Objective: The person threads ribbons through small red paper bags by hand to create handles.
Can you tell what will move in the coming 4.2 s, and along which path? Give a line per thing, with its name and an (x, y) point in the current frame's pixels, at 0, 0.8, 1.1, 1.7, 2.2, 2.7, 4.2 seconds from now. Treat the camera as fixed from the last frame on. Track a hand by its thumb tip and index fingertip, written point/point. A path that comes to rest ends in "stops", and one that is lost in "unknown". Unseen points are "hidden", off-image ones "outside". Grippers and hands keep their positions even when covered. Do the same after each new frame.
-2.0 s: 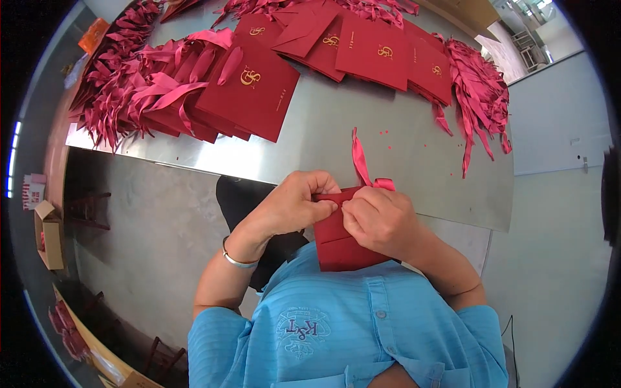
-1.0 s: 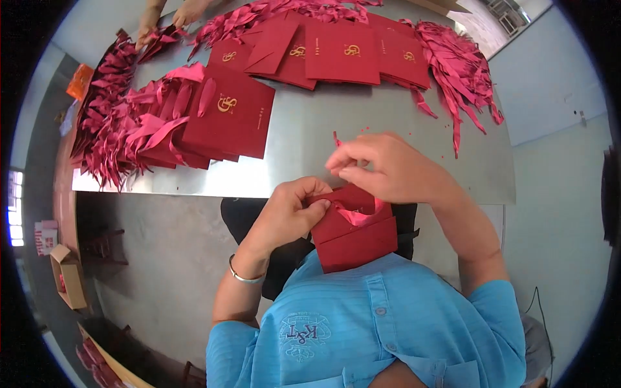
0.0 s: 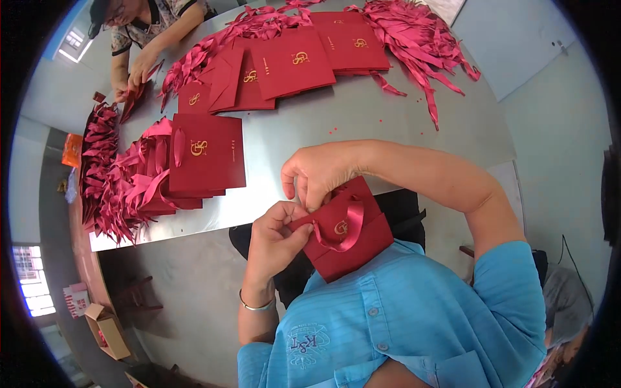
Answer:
small red paper bag with gold logo: (347, 231) (351, 238) (347, 244) (350, 234) (351, 233) (351, 232) (341, 216)
pink satin ribbon: (353, 225) (315, 174) (321, 176) (335, 224) (340, 229) (313, 197) (325, 189)
left hand: (310, 228)/(307, 218) (318, 220)/(315, 214) (319, 222)/(318, 206) (322, 231)/(323, 221) (320, 237)/(320, 226) (316, 231)/(316, 216) (309, 205)/(298, 184)
right hand: (318, 210)/(299, 199) (338, 214)/(341, 206) (338, 214)/(338, 212) (328, 194)/(307, 189) (309, 214)/(297, 205) (305, 171)/(303, 157) (343, 158)/(342, 154)

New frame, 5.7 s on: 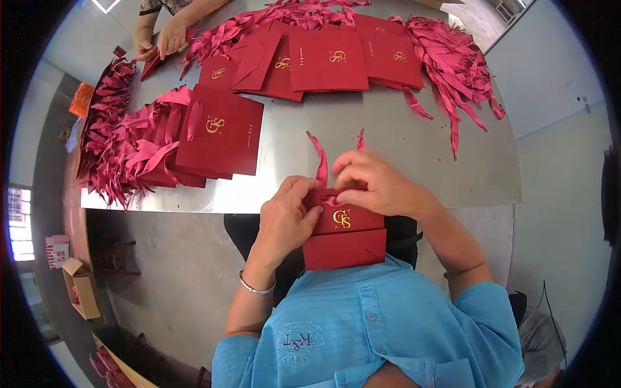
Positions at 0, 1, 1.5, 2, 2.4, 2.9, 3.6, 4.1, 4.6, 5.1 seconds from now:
pink satin ribbon: (328, 197) (348, 175) (349, 174) (344, 167) (311, 174) (351, 161) (342, 164) (337, 173) (338, 173) (341, 168)
left hand: (318, 209)/(316, 186) (339, 197)/(338, 190) (341, 203)/(340, 185) (343, 199)/(341, 185) (347, 200)/(345, 192) (346, 197)/(345, 191) (345, 199)/(345, 190) (339, 239)/(335, 224) (345, 244)/(336, 232) (351, 230)/(342, 213)
right hand: (343, 194)/(346, 188) (350, 168)/(361, 170) (347, 163)/(360, 163) (334, 143)/(347, 142) (297, 148)/(309, 143) (334, 121)/(342, 114) (321, 138)/(329, 135) (324, 132)/(331, 129) (323, 129)/(330, 128) (335, 127)/(341, 127)

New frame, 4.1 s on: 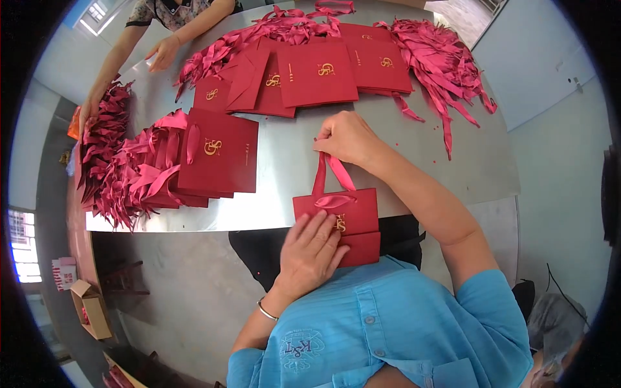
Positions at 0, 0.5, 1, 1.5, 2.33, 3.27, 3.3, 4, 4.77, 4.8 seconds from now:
small red paper bag with gold logo: (342, 228) (345, 227) (350, 228) (348, 232) (348, 232) (348, 231) (348, 231) (349, 230) (369, 206) (376, 192)
pink satin ribbon: (335, 184) (336, 184) (338, 179) (344, 177) (344, 174) (344, 176) (343, 175) (344, 178) (352, 169) (357, 157)
left hand: (342, 248)/(337, 234) (348, 252)/(338, 241) (352, 239)/(342, 223) (340, 212)/(341, 202) (340, 216)/(347, 204) (340, 214)/(351, 200) (340, 214)/(351, 200) (341, 215)/(352, 199) (286, 205)/(292, 196) (277, 205)/(283, 197)
right hand: (319, 145)/(326, 141) (318, 143)/(326, 140) (330, 140)/(336, 139) (356, 197)/(357, 194) (354, 195)/(353, 192) (332, 153)/(337, 148) (331, 152)/(336, 148) (318, 142)/(336, 135) (405, 212)/(395, 199) (414, 202)/(405, 187)

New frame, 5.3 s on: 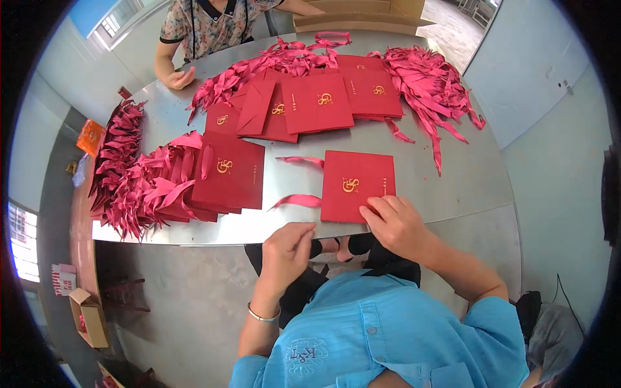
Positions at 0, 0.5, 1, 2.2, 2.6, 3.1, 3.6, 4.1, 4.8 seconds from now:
small red paper bag with gold logo: (358, 187) (363, 190) (365, 192) (361, 190) (364, 201) (347, 215) (350, 232) (351, 247) (355, 250)
pink satin ribbon: (301, 200) (306, 160) (308, 159) (303, 205) (297, 193) (289, 175) (350, 168) (355, 181) (362, 181)
pink satin ribbon: (398, 133) (398, 133) (402, 134) (437, 155) (430, 225) (378, 246) (392, 226) (389, 243) (394, 251)
left hand: (307, 231)/(310, 224) (343, 197)/(337, 176) (344, 198)/(337, 179) (390, 212)/(378, 175) (357, 226)/(351, 192) (338, 183)/(333, 166) (340, 198)/(342, 181) (349, 223)/(356, 215) (351, 229)/(359, 221)
right hand: (373, 223)/(366, 209) (409, 181)/(412, 168) (412, 141)/(415, 141) (501, 160)/(500, 154) (403, 175)/(393, 169) (358, 194)/(358, 187) (365, 189)/(363, 184) (363, 204)/(361, 198) (360, 211)/(360, 205)

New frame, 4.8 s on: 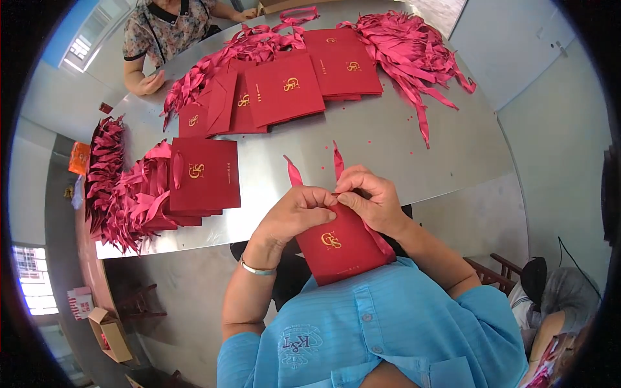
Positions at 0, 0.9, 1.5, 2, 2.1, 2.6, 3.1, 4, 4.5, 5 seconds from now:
pink satin ribbon: (378, 240) (380, 241) (380, 242) (380, 242) (380, 242) (379, 240) (379, 239) (369, 218) (368, 218) (352, 213)
right hand: (341, 197)/(339, 191) (343, 199)/(342, 193) (342, 203)/(342, 196) (347, 202)/(347, 196) (346, 202)/(346, 195) (342, 200)/(344, 193) (347, 199)/(350, 193) (356, 212)/(353, 210) (359, 211)/(356, 210) (356, 208)/(358, 209)

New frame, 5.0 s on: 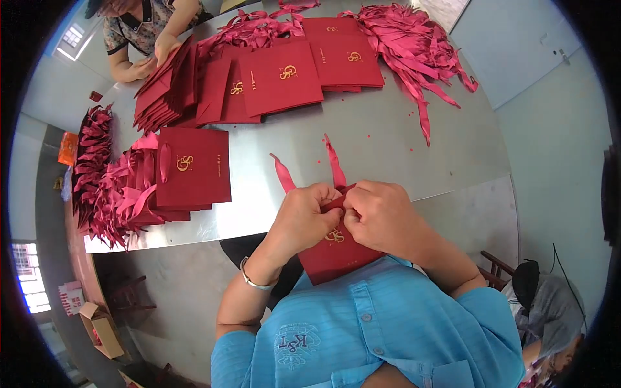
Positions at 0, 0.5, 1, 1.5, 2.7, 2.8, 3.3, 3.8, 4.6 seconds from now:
pink satin ribbon: (336, 167) (333, 164) (333, 162) (332, 161) (286, 175) stops
pink satin ribbon: (349, 211) (345, 206) (341, 200) (362, 201) (353, 216) (353, 216) (351, 209) stops
left hand: (336, 212)/(337, 204) (334, 209)/(335, 202) (331, 207)/(334, 201) (330, 204)/(334, 198) (332, 205)/(323, 197) (331, 204)/(323, 197) (332, 205)/(329, 192) (333, 204)/(334, 190) (333, 204)/(331, 185)
right hand: (354, 206)/(356, 207) (347, 204)/(351, 202) (345, 203)/(350, 205) (348, 199)/(350, 197) (337, 192)/(325, 183) (330, 176)/(324, 165) (328, 129)/(330, 121) (333, 127)/(335, 121) (329, 147)/(332, 134)

